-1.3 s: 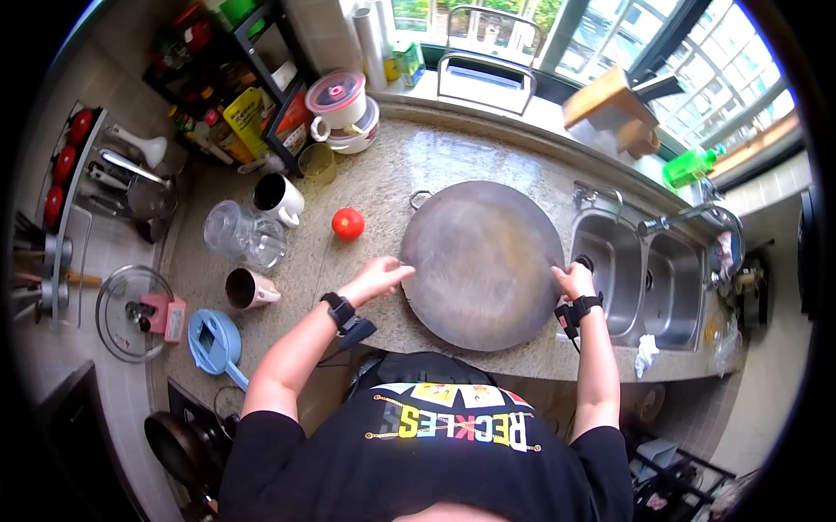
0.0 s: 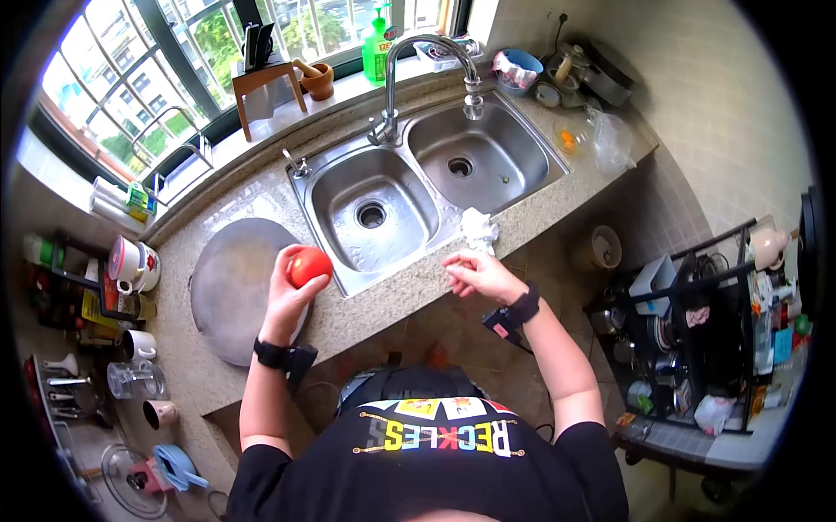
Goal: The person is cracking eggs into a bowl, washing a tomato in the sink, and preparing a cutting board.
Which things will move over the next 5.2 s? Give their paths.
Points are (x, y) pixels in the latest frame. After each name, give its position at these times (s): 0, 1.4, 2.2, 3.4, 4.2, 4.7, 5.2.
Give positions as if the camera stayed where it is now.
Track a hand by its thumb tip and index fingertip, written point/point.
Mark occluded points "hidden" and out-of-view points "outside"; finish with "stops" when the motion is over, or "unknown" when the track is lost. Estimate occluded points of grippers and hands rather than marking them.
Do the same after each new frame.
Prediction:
red tomato: (308, 268) (449, 125) (489, 122) stops
green tomato stem: hidden hidden (492, 132) (526, 141) stops
left hand: (328, 275)/(307, 246) (440, 111)/(447, 120) (473, 107)/(484, 113) (470, 110)/(484, 124) (473, 107)/(489, 122) (489, 121)/(490, 125) (478, 111)/(475, 122)
right hand: (449, 264)/(444, 265) (486, 157)/(476, 161) (513, 119)/(508, 113) (487, 115)/(484, 105) (484, 113)/(484, 111) (488, 109)/(477, 118) (489, 107)/(476, 113)

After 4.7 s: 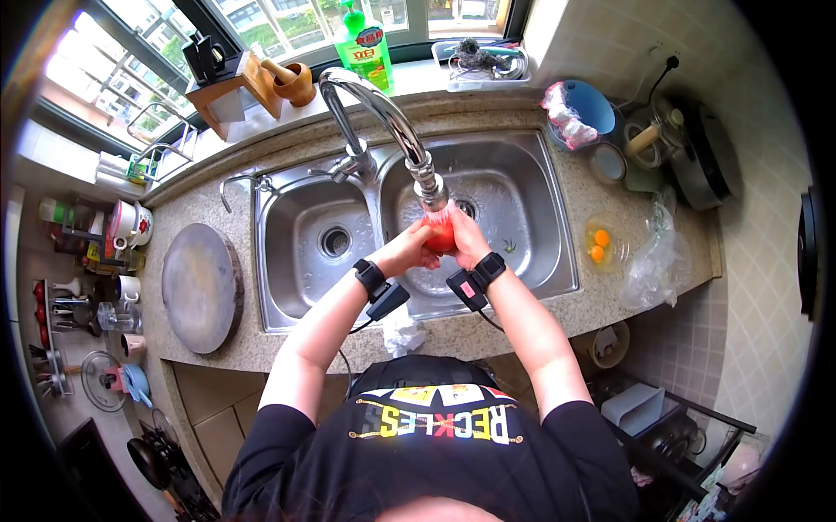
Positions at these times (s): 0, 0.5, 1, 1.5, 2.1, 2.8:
red tomato: (439, 235) (439, 231) (438, 225) (438, 224) (485, 247) (365, 292)
left hand: (436, 225)/(443, 225) (431, 200)/(432, 209) (382, 208)/(385, 198) (324, 166)/(317, 161) (355, 196)/(323, 175) (375, 309)/(359, 268)
right hand: (452, 200)/(435, 205) (449, 200)/(430, 201) (452, 197)/(437, 202) (449, 200)/(444, 198) (474, 236)/(482, 225) (404, 260)/(423, 221)

